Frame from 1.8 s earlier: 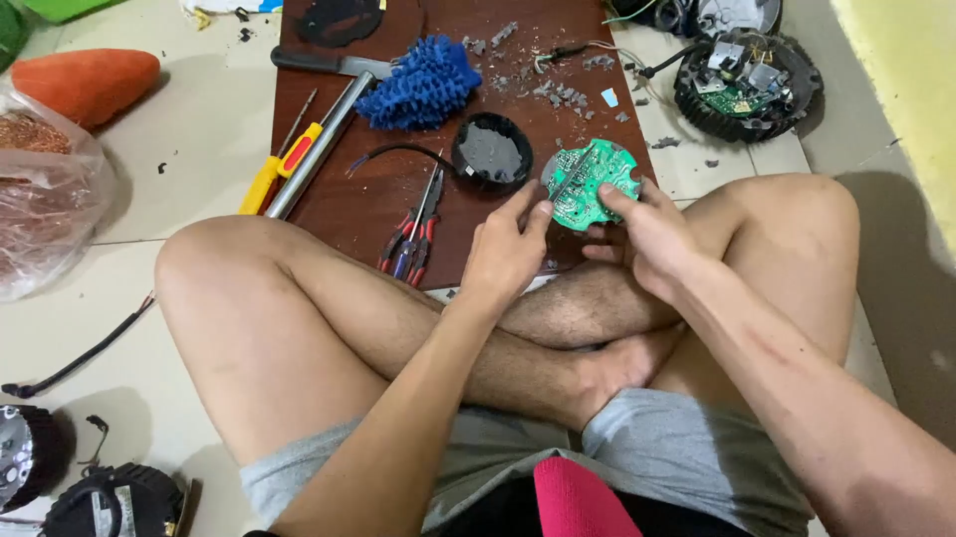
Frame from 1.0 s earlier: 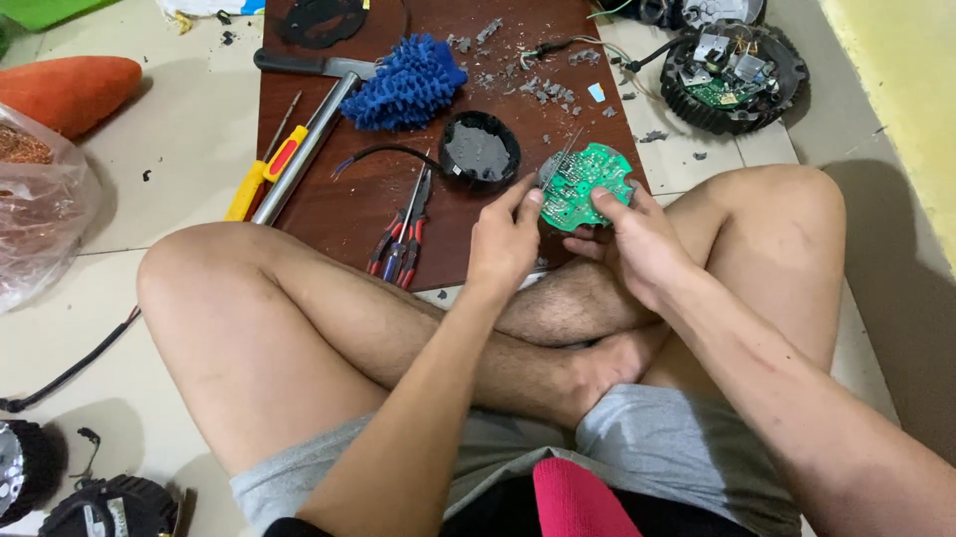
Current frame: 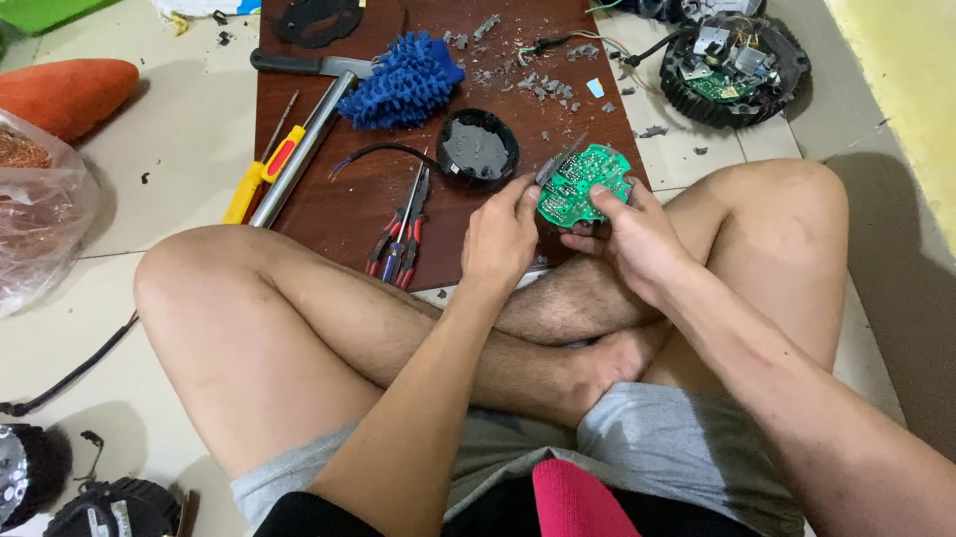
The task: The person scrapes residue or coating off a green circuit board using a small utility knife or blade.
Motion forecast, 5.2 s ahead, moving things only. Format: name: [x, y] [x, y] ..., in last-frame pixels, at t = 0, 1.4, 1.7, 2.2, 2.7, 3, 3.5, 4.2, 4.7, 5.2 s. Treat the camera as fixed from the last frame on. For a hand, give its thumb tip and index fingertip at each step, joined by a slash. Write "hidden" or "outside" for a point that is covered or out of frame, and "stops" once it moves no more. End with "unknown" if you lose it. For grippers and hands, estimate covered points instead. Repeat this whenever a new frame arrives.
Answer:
round green and cream circuit board: [584, 186] [584, 189] [580, 191] [582, 190] [582, 185] [595, 183] [587, 172] [600, 183] [607, 172] [575, 197]
small knife with wooden handle: [524, 203] [524, 197] [520, 199] [521, 201] [527, 196] [486, 205] [498, 201] [506, 217] [484, 206] [440, 245]
left hand: [532, 189]/[535, 176] [542, 186]/[537, 169] [542, 192]/[538, 168] [544, 192]/[539, 171] [534, 185]/[534, 169] [488, 190]/[485, 186] [515, 191]/[525, 185] [525, 202]/[527, 221] [510, 186]/[510, 212] [485, 231]/[485, 232]
right hand: [590, 181]/[595, 180] [595, 187]/[596, 181] [589, 187]/[591, 182] [590, 187]/[594, 183] [587, 185]/[588, 177] [606, 180]/[611, 168] [585, 154]/[608, 141] [592, 164]/[620, 149] [617, 150]/[655, 140] [561, 202]/[596, 162]

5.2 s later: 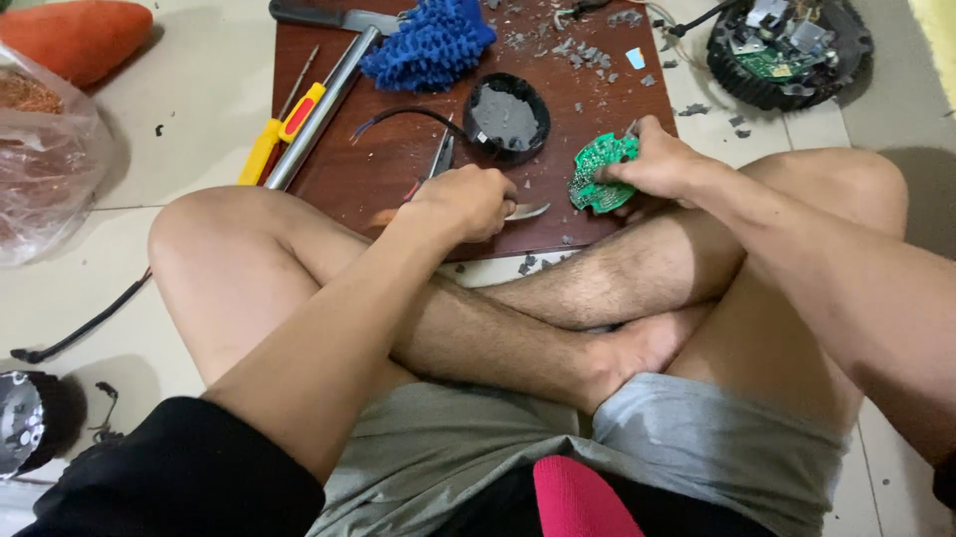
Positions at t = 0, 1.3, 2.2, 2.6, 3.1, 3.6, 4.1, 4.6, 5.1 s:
round green and cream circuit board: [608, 173] [590, 174] [591, 177] [590, 176] [590, 175] [591, 178] stops
small knife with wooden handle: [463, 215] [483, 223] [479, 221] [485, 202] [498, 211] [469, 207] [473, 210] [493, 210] [534, 215]
left hand: [511, 203]/[511, 205] [532, 201]/[517, 204] [527, 211]/[521, 211] [527, 198]/[530, 203] [533, 200]/[532, 207] [504, 201]/[507, 210] [509, 203]/[514, 211] [524, 214]/[526, 217] [564, 229]/[565, 238]
right hand: [593, 177]/[633, 136] [572, 214]/[603, 149] [574, 219]/[600, 150] [577, 220]/[598, 150] [579, 221]/[598, 147] [576, 220]/[598, 150] [572, 217]/[594, 157] [585, 231]/[592, 163] [596, 223]/[600, 163]

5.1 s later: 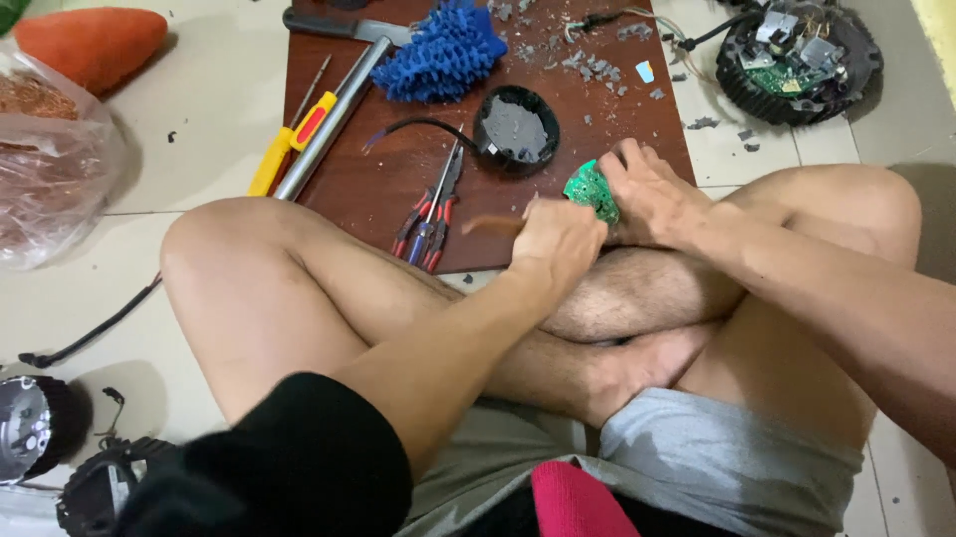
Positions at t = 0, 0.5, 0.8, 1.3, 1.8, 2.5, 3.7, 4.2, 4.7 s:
round green and cream circuit board: [596, 194] [600, 181] [610, 179] [600, 199] [600, 201] [598, 200] [600, 203] [597, 190] [605, 192]
small knife with wooden handle: [545, 227] [484, 216] [498, 211] [507, 214] [513, 224] [512, 221] [553, 194] [585, 237] [546, 237]
left hand: [574, 241]/[575, 250] [537, 201]/[535, 201] [551, 172]/[535, 182] [550, 175]/[531, 180] [547, 191]/[531, 193] [552, 187]/[535, 193] [579, 181]/[564, 186] [597, 187]/[577, 191] [571, 195]/[581, 205]
right hand: [607, 236]/[612, 176] [612, 188]/[612, 177] [612, 153]/[634, 148] [595, 181]/[614, 168] [594, 192]/[599, 168] [591, 193]/[603, 168] [599, 195]/[602, 169] [600, 199]/[602, 168] [601, 186]/[599, 167]

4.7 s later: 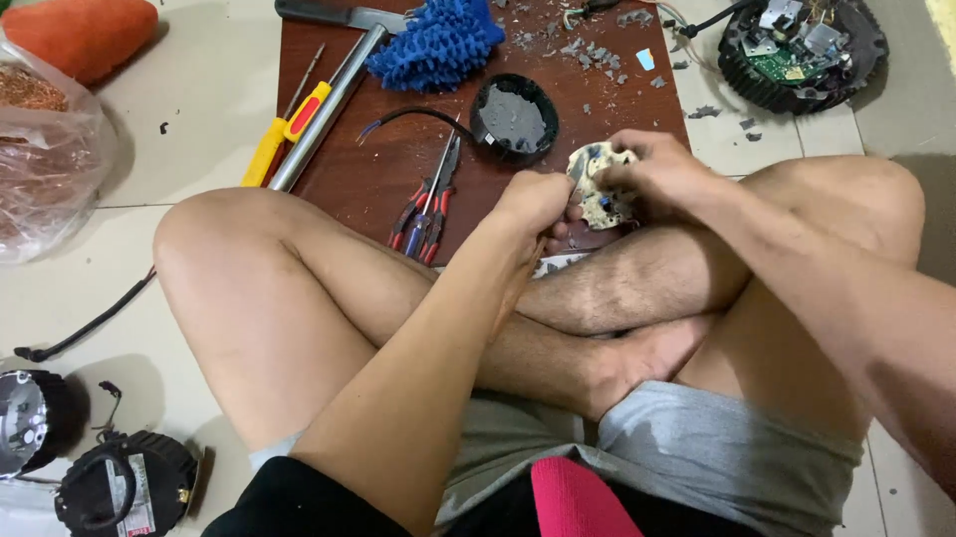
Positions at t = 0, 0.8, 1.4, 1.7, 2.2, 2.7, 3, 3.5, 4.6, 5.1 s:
small knife with wooden handle: [544, 231] [536, 222] [555, 251] [535, 224] [513, 231] [527, 221] [496, 205] [477, 203] [449, 208] [453, 213]
left hand: [569, 189]/[578, 199] [572, 185]/[572, 194] [578, 194]/[586, 207] [568, 195]/[556, 209] [555, 189]/[544, 191] [565, 199]/[566, 213] [542, 194]/[544, 198] [538, 175]/[527, 184] [499, 216]/[502, 211] [504, 216]/[506, 216]
right hand: [599, 179]/[596, 159] [605, 182]/[617, 158] [598, 182]/[622, 152] [614, 158]/[632, 144] [604, 171]/[600, 162] [599, 177]/[597, 166] [601, 179]/[599, 167] [599, 179]/[610, 160] [672, 136]/[680, 125] [597, 207]/[606, 171]

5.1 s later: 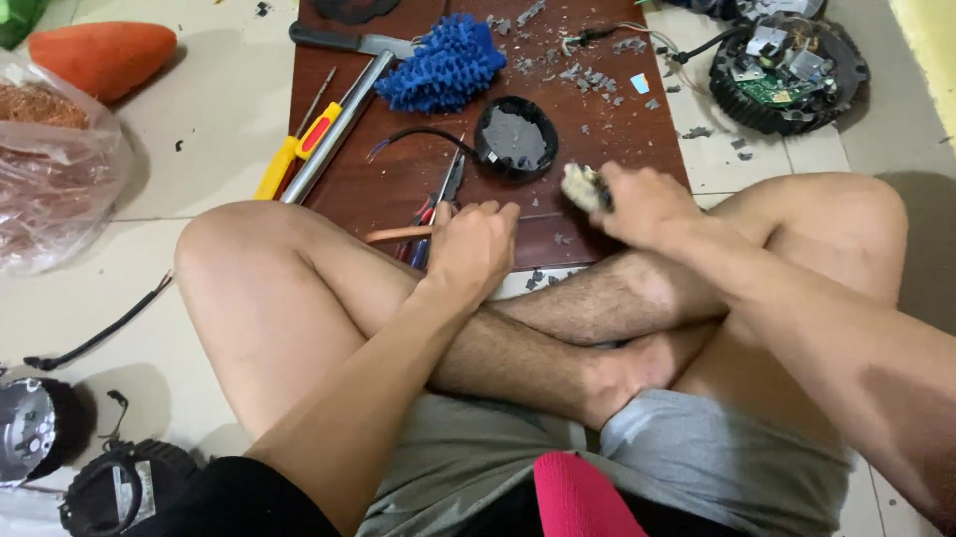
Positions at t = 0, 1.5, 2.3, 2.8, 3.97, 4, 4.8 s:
round green and cream circuit board: [587, 189] [585, 227] [587, 228] [583, 216] [580, 206] stops
small knife with wooden handle: [456, 228] [531, 230] [533, 226] [522, 198] [500, 252] [502, 251] [546, 247]
left hand: [505, 231]/[506, 231] [550, 236]/[549, 251] [545, 204]/[535, 215] [568, 197]/[552, 180] [539, 218]/[530, 229] [540, 217]/[530, 229] [573, 234]/[560, 235]
right hand: [594, 223]/[602, 188] [563, 226]/[591, 201] [567, 229]/[593, 206] [573, 216]/[589, 191] [591, 236]/[604, 192] [590, 236]/[602, 192] [618, 229]/[601, 201]

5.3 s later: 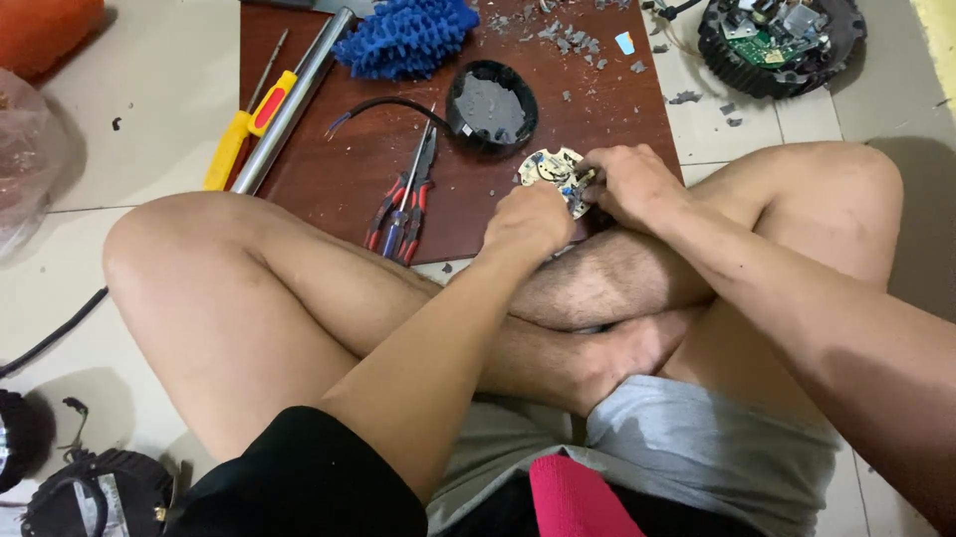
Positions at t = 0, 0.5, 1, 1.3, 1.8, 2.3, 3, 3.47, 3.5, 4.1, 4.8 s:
small knife with wooden handle: [530, 230] [515, 242] [506, 239] [513, 230] [504, 219] [503, 207] [496, 231] [511, 221] [510, 222] [506, 197] [513, 238]
left hand: [554, 213]/[540, 213] [548, 214]/[548, 221] [541, 215]/[535, 221] [551, 205]/[532, 212] [550, 205]/[547, 215] [548, 203]/[550, 214] [528, 210]/[531, 217] [555, 214]/[557, 226] [555, 212]/[555, 225] [548, 204]/[548, 213] [554, 204]/[555, 222]
right hand: [586, 196]/[577, 173] [594, 194]/[584, 179] [610, 194]/[586, 181] [601, 193]/[585, 177] [594, 188]/[584, 179] [592, 188]/[584, 178] [598, 195]/[597, 200] [589, 195]/[586, 194] [588, 194]/[586, 194] [599, 201]/[588, 191] [587, 188]/[574, 183]

